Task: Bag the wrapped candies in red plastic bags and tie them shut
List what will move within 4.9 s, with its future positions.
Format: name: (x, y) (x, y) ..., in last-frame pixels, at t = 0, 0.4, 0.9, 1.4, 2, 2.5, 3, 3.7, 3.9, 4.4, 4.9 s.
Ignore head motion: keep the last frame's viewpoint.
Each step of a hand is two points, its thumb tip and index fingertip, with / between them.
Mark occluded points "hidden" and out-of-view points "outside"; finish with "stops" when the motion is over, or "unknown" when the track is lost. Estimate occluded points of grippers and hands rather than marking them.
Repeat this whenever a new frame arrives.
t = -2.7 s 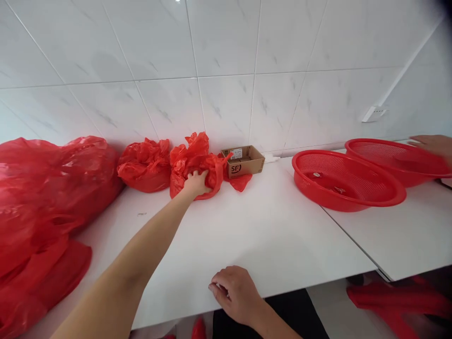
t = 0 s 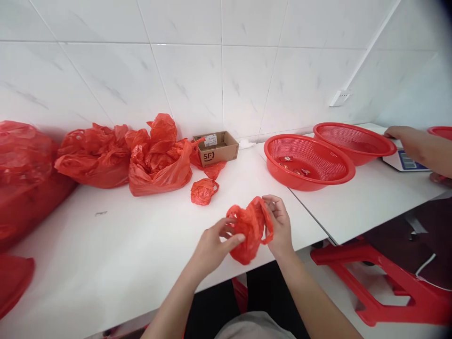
red plastic bag: (249, 229) (250, 221) (242, 215) (238, 224) (230, 221) (229, 230) (245, 234) (260, 258) (265, 273) (263, 288) (259, 270)
red plastic colander basket: (309, 162) (309, 162) (309, 162) (309, 162) (309, 162) (309, 162) (309, 162) (309, 160) (322, 176) (289, 183) (289, 183)
handful of wrapped candies: (304, 171) (304, 171) (304, 171) (304, 171) (304, 171) (304, 171) (304, 171) (304, 171) (304, 171) (304, 171) (285, 191)
left hand: (238, 233)/(236, 223) (217, 222)/(215, 218) (239, 227)/(235, 204) (220, 240)/(223, 238) (191, 215)/(205, 221) (186, 214)/(192, 220) (242, 244)/(246, 241) (205, 255)/(222, 234) (207, 259)/(222, 238) (214, 267)/(224, 247) (215, 252)/(216, 233)
right hand: (264, 204)/(263, 201) (282, 198)/(283, 195) (263, 209)/(262, 199) (268, 210)/(264, 209) (272, 208)/(272, 209) (251, 231)/(244, 224) unknown

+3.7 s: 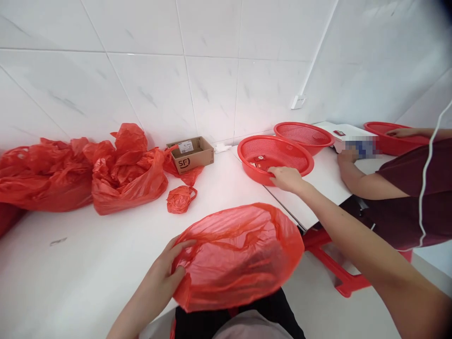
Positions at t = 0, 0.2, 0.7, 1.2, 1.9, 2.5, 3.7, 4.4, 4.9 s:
red plastic bag: (237, 256) (241, 269) (240, 284) (236, 268) (232, 261) (225, 263) (227, 267) (225, 264) (225, 268)
red plastic colander basket: (275, 159) (286, 172) (261, 182) stops
handful of wrapped candies: (272, 170) (272, 170) (272, 170) (260, 189) (225, 227) (221, 250) stops
handful of wrapped candies: (259, 159) (259, 159) (259, 159) (259, 159) (259, 159) (259, 159) (236, 180) (231, 189) (216, 233)
left hand: (181, 264)/(198, 240) (184, 268)/(199, 243) (192, 274)/(202, 253) (192, 259)/(194, 240) (187, 261)/(190, 230) (180, 273)/(188, 231) (181, 279)/(182, 256) (181, 286)/(181, 260) (187, 289)/(189, 261)
right hand: (269, 177)/(267, 170) (254, 180)/(255, 175) (246, 192)/(242, 176) (262, 196)/(257, 190) (228, 246)/(217, 231) (237, 247)/(224, 231) (233, 188)/(235, 179) (234, 197)/(230, 194) (218, 245)/(207, 236)

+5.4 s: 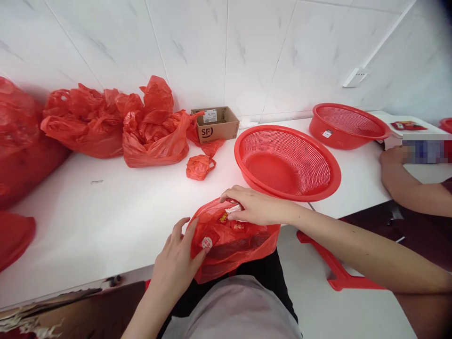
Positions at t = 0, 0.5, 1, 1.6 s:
red plastic bag: (233, 240) (208, 215) (215, 226) (205, 218)
handful of wrapped candies: (232, 209) (210, 216) stops
left hand: (204, 243)/(200, 220) (147, 213)/(160, 189) (180, 227)/(178, 211) (160, 207)/(162, 211)
right hand: (230, 216)/(222, 204) (251, 220)/(234, 206) (253, 228)/(256, 223) (247, 219)/(251, 219)

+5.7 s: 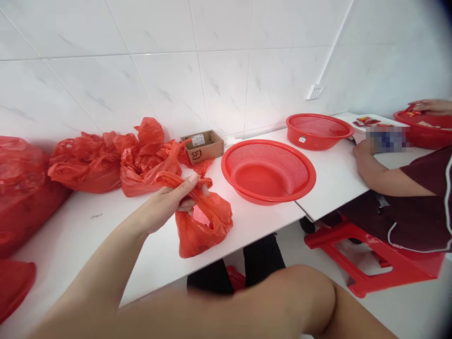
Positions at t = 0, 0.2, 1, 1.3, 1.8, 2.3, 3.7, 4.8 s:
red plastic bag: (203, 221) (200, 222) (211, 229) (207, 234) (207, 225) (214, 233) (219, 225) (220, 230)
left hand: (194, 179)/(203, 196) (192, 178)/(194, 203) (185, 201)/(198, 198) (177, 213)/(191, 198) (188, 216)/(191, 221) (200, 219)/(201, 225) (203, 215)/(209, 208) (201, 225)/(209, 214)

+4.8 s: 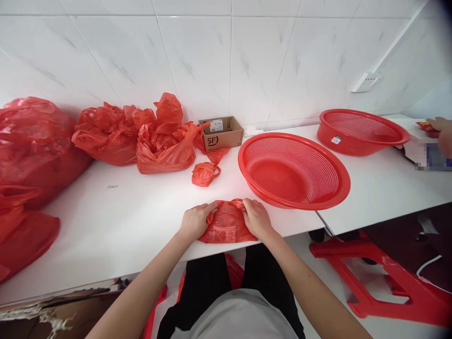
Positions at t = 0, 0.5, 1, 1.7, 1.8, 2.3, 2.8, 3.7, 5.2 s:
red plastic bag: (227, 222) (226, 222) (225, 222) (213, 224) (215, 223) (193, 204) (117, 189) stops
red plastic bag: (205, 174) (205, 174) (205, 174) (205, 174) (205, 174) (205, 174) (205, 174) (220, 181) (231, 183)
left hand: (209, 214)/(218, 204) (209, 213)/(217, 207) (213, 211)/(217, 208) (178, 195)/(179, 200) (190, 197)/(185, 187) (168, 199)/(168, 200) (93, 172)/(96, 166) (223, 187)/(218, 184) (190, 172)/(192, 180)
right hand: (247, 210)/(242, 209) (235, 207)/(241, 206) (233, 207)/(238, 206) (253, 214)/(264, 227) (255, 209)/(261, 222) (260, 210)/(261, 209) (254, 213)/(256, 210) (282, 197)/(280, 192) (293, 175)/(286, 177)

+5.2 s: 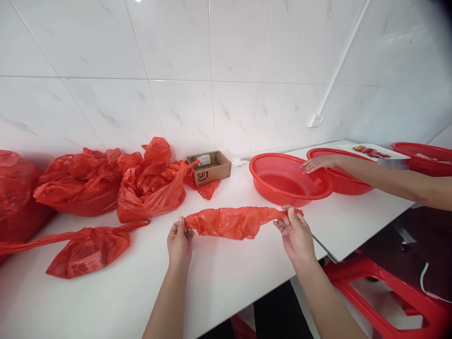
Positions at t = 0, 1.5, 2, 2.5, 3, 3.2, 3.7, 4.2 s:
red plastic bag: (230, 222) (230, 249) (236, 253) (251, 306) (251, 303) (249, 297) (245, 291) (242, 285)
red plastic colander basket: (344, 171) (344, 171) (344, 171) (312, 203) (290, 206) stops
handful of wrapped candies: hidden (335, 197) (335, 197) (335, 197) (335, 197) (335, 197) (306, 205) (333, 222)
left hand: (184, 216)/(186, 224) (239, 255)/(243, 250) (200, 254)/(207, 241) (211, 274)/(214, 266) (205, 274)/(199, 254) (203, 275)/(196, 250) (203, 275)/(196, 252) (202, 270)/(190, 246)
right hand: (289, 208)/(282, 209) (249, 272)/(235, 228) (288, 239)/(273, 220) (268, 214)/(263, 201) (265, 215)/(251, 200) (266, 212)/(255, 206) (287, 212)/(280, 205) (260, 224)/(255, 214)

